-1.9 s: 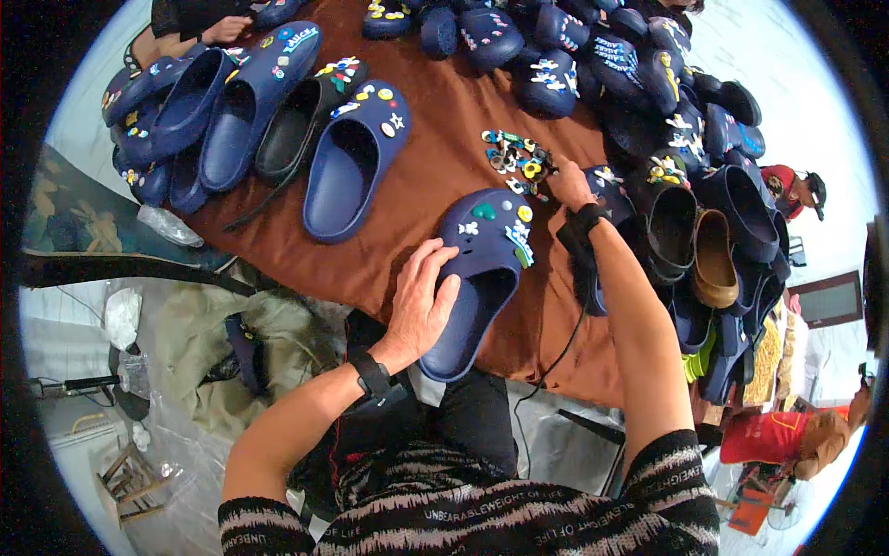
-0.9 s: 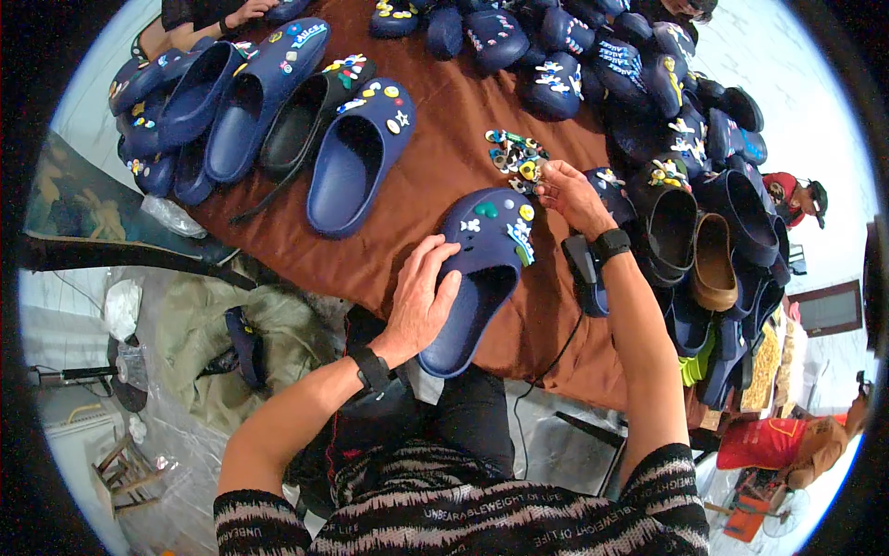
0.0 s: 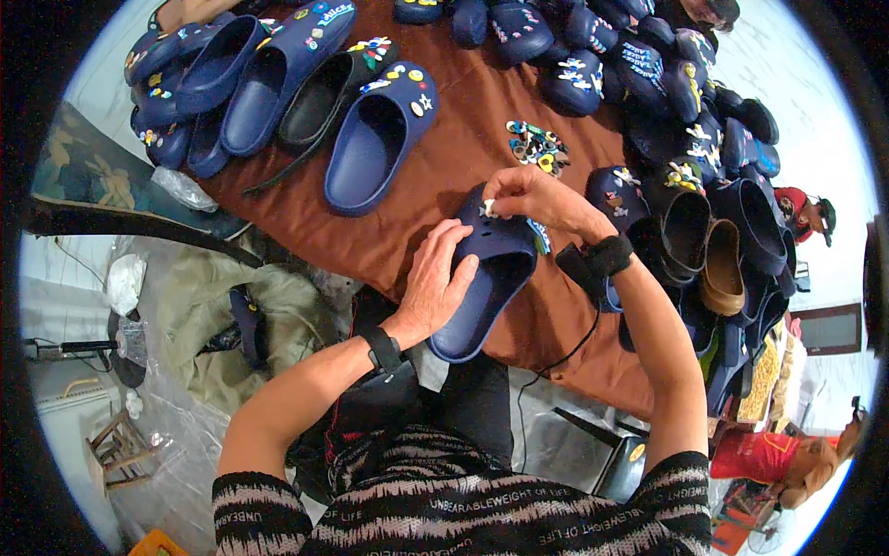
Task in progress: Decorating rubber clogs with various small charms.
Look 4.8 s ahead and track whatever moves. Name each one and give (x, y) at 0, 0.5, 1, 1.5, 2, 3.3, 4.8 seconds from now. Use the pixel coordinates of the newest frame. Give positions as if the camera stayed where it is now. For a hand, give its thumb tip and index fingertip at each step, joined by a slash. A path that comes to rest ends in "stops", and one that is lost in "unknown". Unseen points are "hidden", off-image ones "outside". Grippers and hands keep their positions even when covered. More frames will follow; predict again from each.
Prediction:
small white and orange charm: (489, 207) (486, 230) (486, 236) (486, 244) (487, 233) stops
tiny pink charm: hidden hidden hidden hidden hidden (504, 198) (484, 210)
right hand: (493, 210)/(486, 209) (483, 227)/(480, 226) (484, 230)/(483, 228) (486, 229)/(493, 230) (545, 177)/(547, 174) (505, 199)/(509, 199) (489, 223)/(509, 205)

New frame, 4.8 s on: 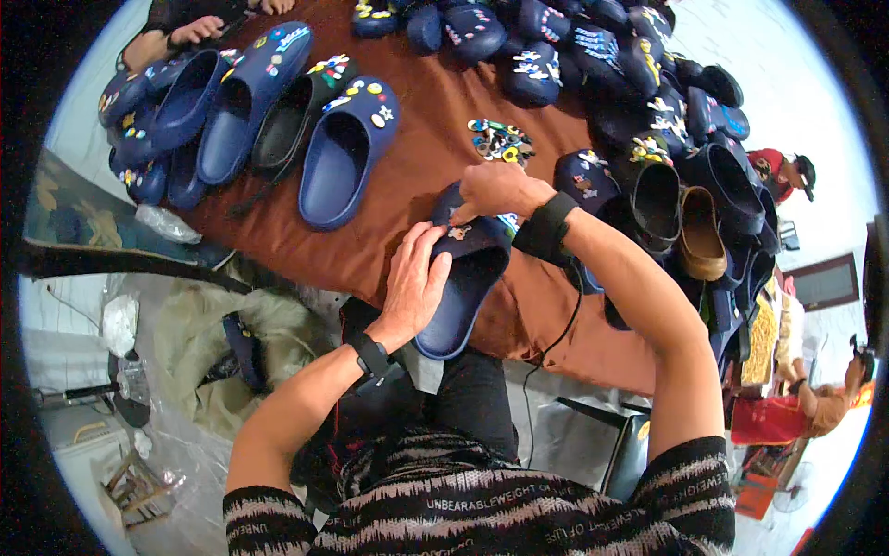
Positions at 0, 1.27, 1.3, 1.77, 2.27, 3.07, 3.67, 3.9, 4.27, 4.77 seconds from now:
navy clog with green and lettered charms: (465, 267) (466, 257) (465, 258) (478, 249) (563, 167) (590, 144) stops
left hand: (446, 257)/(440, 228) (429, 265)/(421, 226) (427, 269)/(419, 231) (446, 267)/(429, 235) (447, 266)/(453, 248) (455, 276)/(460, 263) (464, 275)/(468, 263) (468, 274)/(471, 264) (460, 272)/(462, 261) (373, 178)/(353, 146)
right hand: (464, 221)/(482, 201) (504, 283)/(531, 246) (495, 298)/(530, 251) (471, 288)/(507, 258) (574, 182)/(587, 182) (597, 124)/(607, 121) (601, 149)/(601, 148) (601, 148)/(600, 151) (521, 190)/(530, 186) (517, 297)/(518, 286)

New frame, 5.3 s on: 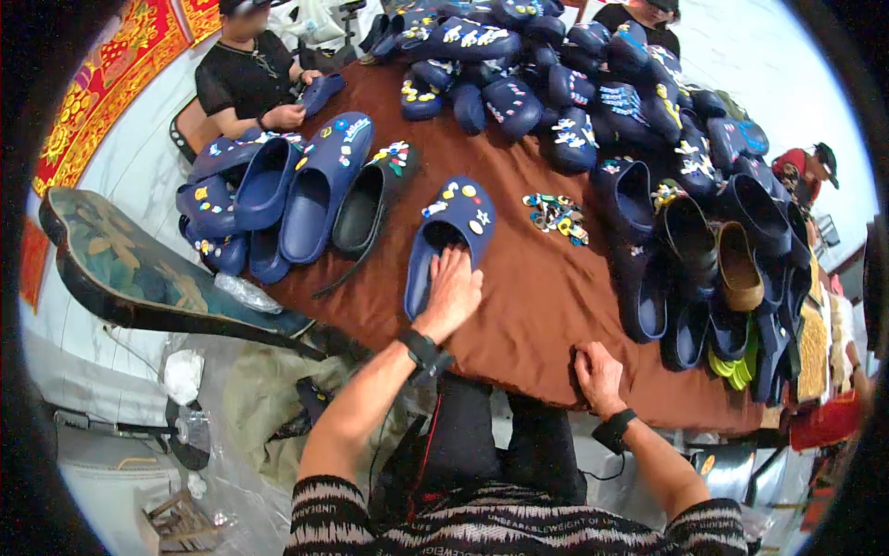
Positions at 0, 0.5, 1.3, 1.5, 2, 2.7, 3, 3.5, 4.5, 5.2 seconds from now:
navy clog with red dot charm: (449, 243) (484, 282) (509, 311) (511, 310) (510, 303) (504, 309) (502, 311) (511, 304) (522, 304) (503, 304)
white and blue figure charm: (435, 207) (435, 207) (435, 207) (435, 207) (435, 207) (504, 227) (533, 236) (570, 249) hidden hidden
left hand: (474, 276)/(461, 251) (513, 345)/(499, 312) (537, 378)/(515, 349) (539, 370)/(516, 339) (537, 363)/(516, 324) (537, 366)/(522, 329) (534, 367)/(520, 331) (534, 365)/(518, 330) (530, 372)/(516, 333) (503, 365)/(493, 334)
right hand: (578, 355)/(578, 350) (575, 363)/(577, 353) (569, 368)/(571, 362) (570, 361)/(572, 357) (566, 301)/(567, 296) (474, 282)/(493, 268) (486, 261)/(493, 266) (568, 240)/(576, 240) (522, 253)/(530, 241) (534, 248)/(541, 242)

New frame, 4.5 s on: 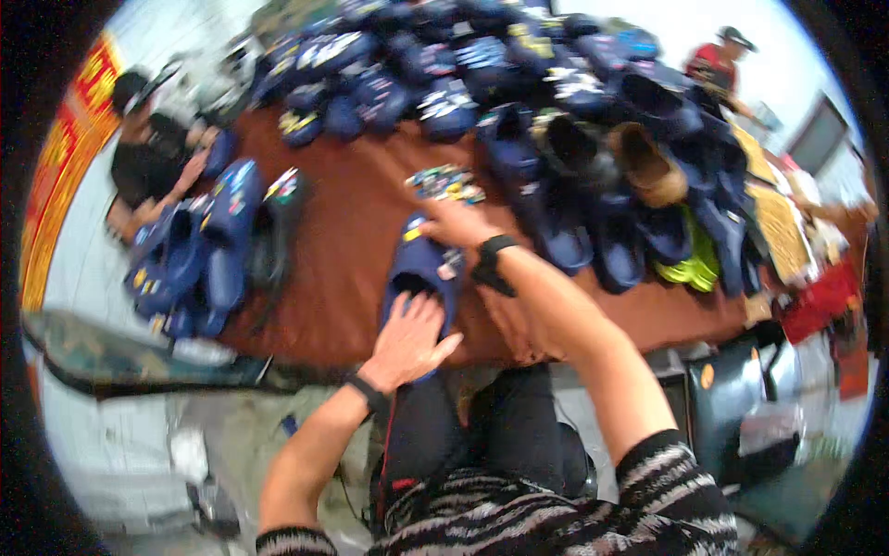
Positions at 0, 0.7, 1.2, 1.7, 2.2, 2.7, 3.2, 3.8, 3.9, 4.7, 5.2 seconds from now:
navy clog with red dot charm: (424, 278) (411, 284) (408, 282) (408, 282) (408, 283) (408, 282) (420, 282) (410, 282) (414, 282) (404, 282) (403, 282)
left hand: (454, 339)/(431, 308) (430, 341)/(412, 315) (430, 337)/(413, 315) (430, 333)/(413, 313) (430, 334)/(414, 314) (431, 333)/(415, 312) (436, 333)/(419, 308) (435, 337)/(415, 315) (436, 336)/(416, 315) (434, 328)/(417, 302) (433, 326)/(412, 308)
right hand: (416, 231)/(422, 217) (430, 222)/(435, 214) (424, 263)/(429, 248) (418, 254)/(427, 245) (420, 249)/(427, 240) (420, 258)/(432, 241) (443, 241)/(443, 245) (432, 243)/(438, 239) (436, 242)/(440, 239) (417, 262)/(435, 262) (438, 251)/(443, 255)

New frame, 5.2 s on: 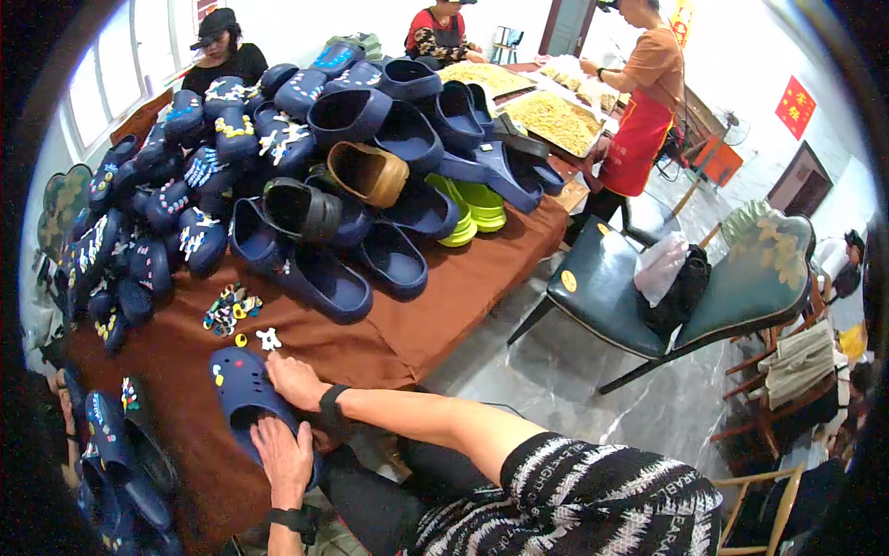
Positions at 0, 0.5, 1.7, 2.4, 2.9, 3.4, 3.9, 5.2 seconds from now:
navy clog with red dot charm: (256, 409) (252, 409) (265, 400) (259, 413) (265, 417) (291, 427) (259, 410) (264, 408)
left hand: (302, 427)/(278, 423) (303, 430)/(277, 419) (313, 418)/(286, 413) (309, 421)/(283, 415) (302, 419)/(279, 416) (308, 422)/(288, 416) (314, 420)/(283, 413) (316, 414)/(286, 402)
right hand: (263, 364)/(271, 363) (238, 390)/(246, 379) (246, 353)/(259, 344) (231, 355)/(236, 343) (234, 354)/(241, 340) (262, 352)/(259, 341) (233, 351)/(235, 349) (225, 371)/(214, 370)

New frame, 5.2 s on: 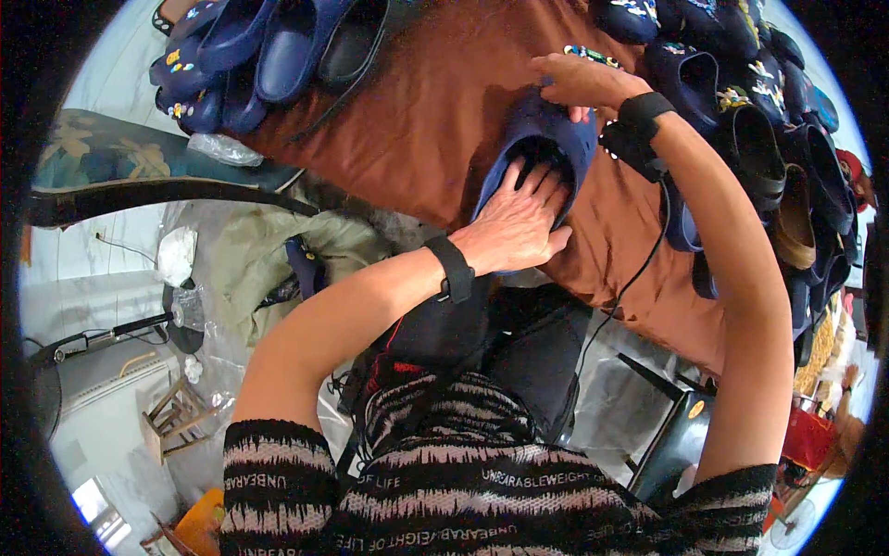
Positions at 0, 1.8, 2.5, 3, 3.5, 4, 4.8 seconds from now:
navy clog with red dot charm: (536, 160) (533, 158) (528, 151) (531, 160) (546, 163) (553, 178) (547, 181)
left hand: (566, 230)/(556, 185) (564, 228)/(554, 180) (561, 225)/(548, 180) (549, 232)/(538, 196) (572, 231)/(556, 206) (543, 160)/(557, 122) (545, 159)/(559, 134)
right hand: (549, 94)/(532, 76) (541, 79)/(547, 80) (607, 100)/(616, 105) (618, 134)/(620, 133) (595, 130)/(611, 126) (613, 132)/(622, 135) (620, 99)/(624, 97)

